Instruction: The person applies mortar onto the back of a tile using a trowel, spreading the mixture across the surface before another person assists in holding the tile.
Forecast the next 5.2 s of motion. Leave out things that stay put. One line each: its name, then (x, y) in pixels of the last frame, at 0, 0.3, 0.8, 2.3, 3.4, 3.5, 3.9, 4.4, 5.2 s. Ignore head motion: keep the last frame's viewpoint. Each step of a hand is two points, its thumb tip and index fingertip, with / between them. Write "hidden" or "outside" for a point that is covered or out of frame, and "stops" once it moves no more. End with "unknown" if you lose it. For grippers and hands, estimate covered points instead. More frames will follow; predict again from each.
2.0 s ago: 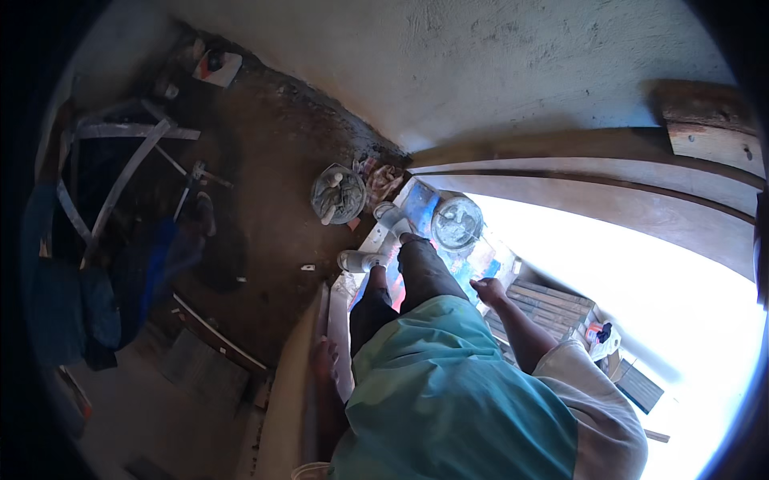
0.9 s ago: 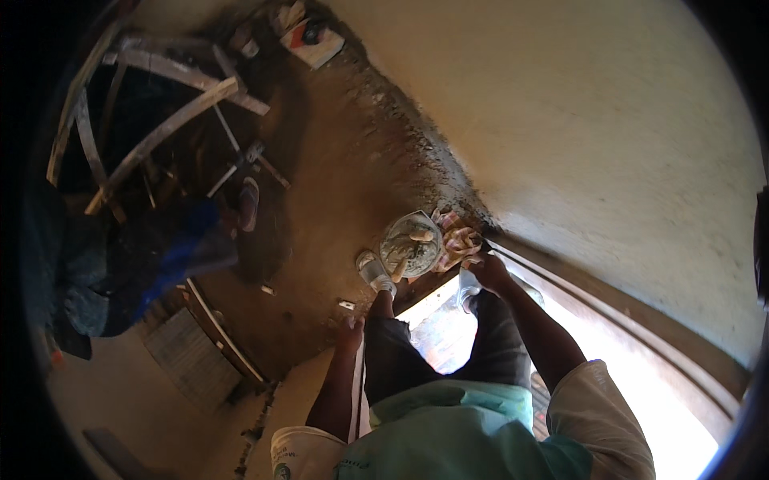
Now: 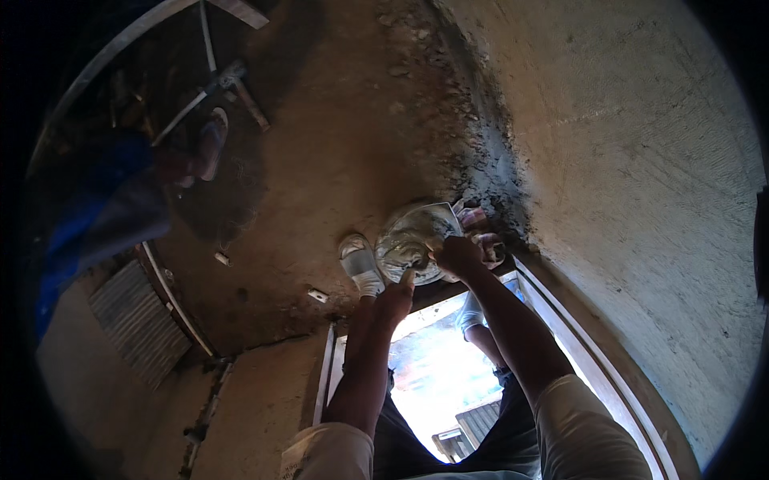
bucket of mortar: (418, 241) (418, 241) (418, 241) (418, 241) (429, 241) (423, 243) (384, 244) (211, 231) (255, 31)
wooden-handled pointed trowel: (410, 271) (421, 287) (416, 299) (434, 283) hidden hidden (385, 321) (212, 264) (269, 12)
wooden-handled rounded trowel: (428, 246) (446, 247) (484, 267) hidden hidden hidden hidden hidden hidden
left hand: (416, 283)/(404, 288) (418, 314)/(403, 316) (411, 349)/(392, 339) (397, 298)/(386, 276) (425, 280)/(415, 268) (426, 283)/(414, 271) (408, 275)/(389, 271) (249, 185)/(255, 207) (270, 43)/(278, 51)
right hand: (431, 253)/(448, 251) (462, 266)/(472, 269) (489, 317)/(492, 314) (523, 357)/(531, 360) (535, 360)/(554, 349) (536, 357)/(552, 348) (548, 347)/(555, 343) (574, 316)/(576, 311) (528, 83)/(522, 101)

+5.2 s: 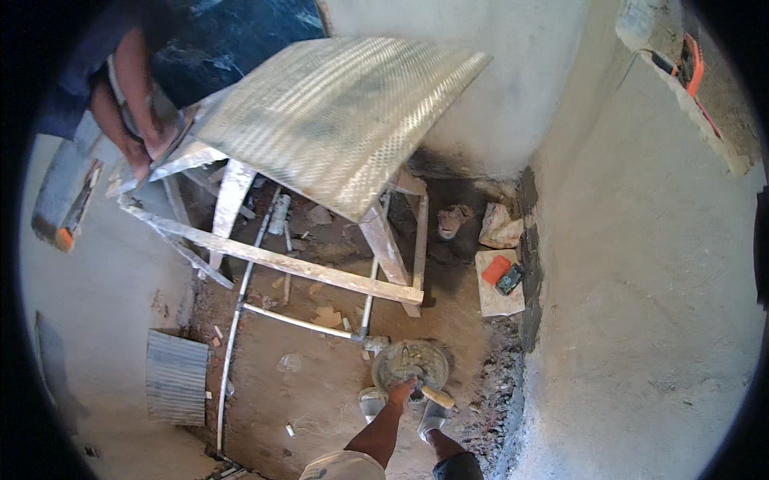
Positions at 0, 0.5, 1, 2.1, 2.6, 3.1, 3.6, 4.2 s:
wooden-handled pointed trowel: (429, 391) (431, 380) (428, 384) (427, 378) (423, 366) (403, 369) (414, 375) (434, 402)
left hand: (413, 377)/(413, 379) (411, 371)/(409, 374) (369, 454)/(356, 438) outside outside outside outside (357, 457)/(332, 451)
right hand: outside outside (457, 448)/(458, 443) (455, 402)/(471, 399) (432, 376)/(442, 380) (416, 378)/(421, 387) (426, 391)/(431, 397) (464, 443)/(470, 442)

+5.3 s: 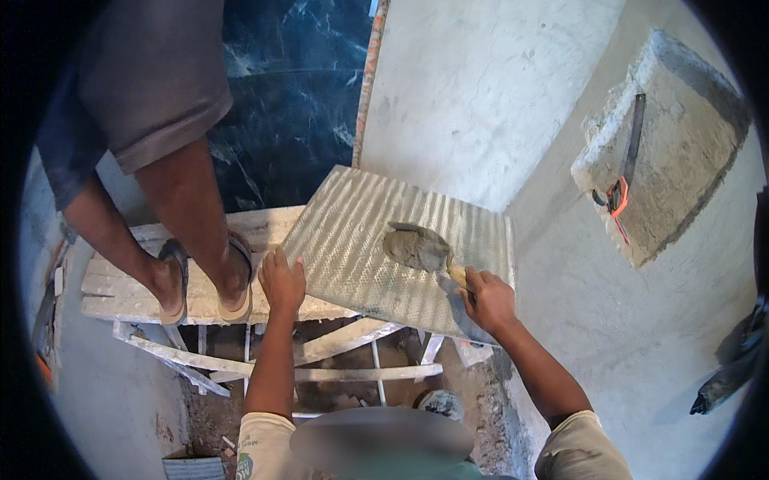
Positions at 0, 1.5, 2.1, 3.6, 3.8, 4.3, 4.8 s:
wooden-handled pointed trowel: (430, 254) (423, 269) (455, 251) (471, 313) (465, 327) (459, 365) (497, 336)
right hand: (464, 291)/(471, 269) (432, 283)/(438, 286) (475, 261)/(467, 274) (459, 370)/(486, 351) (452, 371)/(477, 351) (448, 414)/(467, 394) (487, 372)/(471, 371)

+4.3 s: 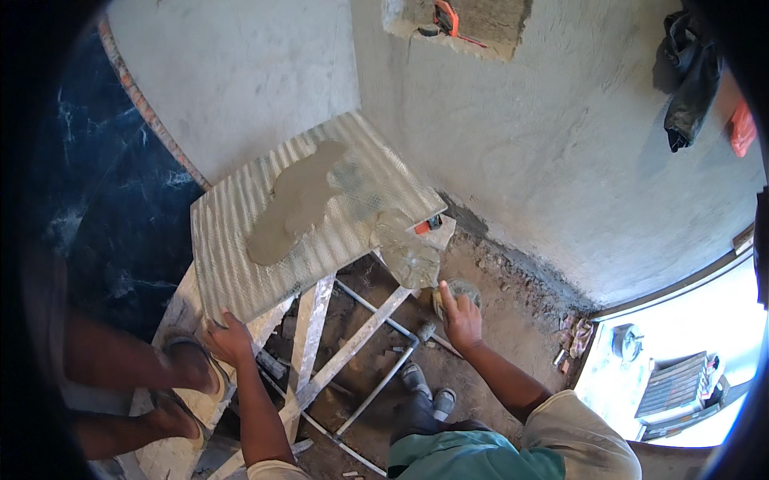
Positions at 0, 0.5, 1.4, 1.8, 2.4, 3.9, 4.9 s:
wooden-handled pointed trowel: (416, 265) (415, 217) (487, 315) (463, 318) (465, 309) (386, 226) (418, 206)
left hand: (225, 311)/(210, 321) (226, 310)/(210, 320) (183, 348)/(166, 333) (171, 330)/(158, 318) (164, 336)/(157, 321) (232, 309)/(214, 319) (231, 308)/(214, 318)
right hand: (448, 311)/(445, 283) (435, 255)/(423, 265) (487, 326)/(493, 331) (465, 324)/(466, 334) (472, 323)/(473, 331) (415, 235)/(419, 253) (440, 217)/(450, 231)

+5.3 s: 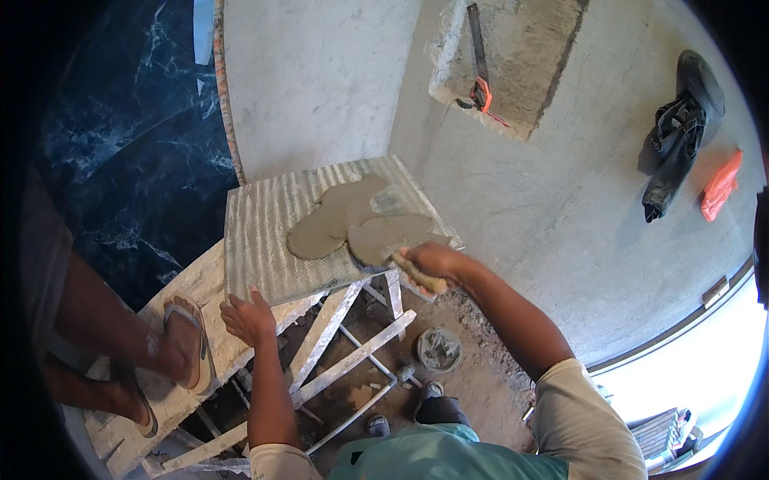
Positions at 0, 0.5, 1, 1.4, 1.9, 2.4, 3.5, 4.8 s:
wooden-handled pointed trowel: (384, 251) (432, 291) (388, 323) (471, 361) (443, 359) (446, 354) (425, 165) (421, 168)
left hand: (252, 292)/(229, 297) (251, 294)/(226, 300) (247, 291)/(224, 297) (191, 313)/(180, 307) (179, 303)/(160, 295) (188, 296)/(174, 290) (239, 304)/(219, 310) unknown
right hand: (401, 252)/(405, 272) (462, 312)/(461, 318) (432, 346)/(427, 346) (478, 375)/(484, 379) (446, 365)/(449, 369) (450, 365)/(451, 370) (453, 193)/(452, 181) (443, 168)/(456, 183)

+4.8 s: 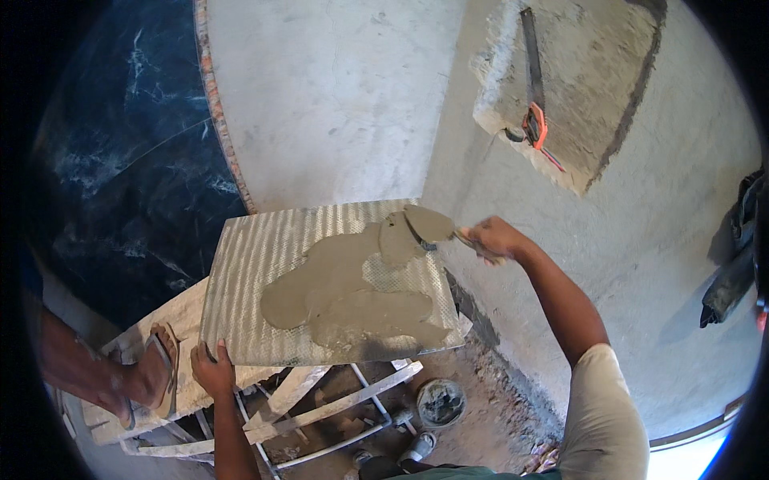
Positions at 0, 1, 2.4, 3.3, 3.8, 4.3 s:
wooden-handled pointed trowel: (436, 228) (484, 337) (442, 415) (455, 392) (289, 346) (289, 343)
right hand: (464, 232)/(479, 252) (521, 354)/(526, 375) (441, 425)/(443, 429) (459, 453)/(469, 436) (342, 380)/(336, 359) (325, 384)/(335, 360)

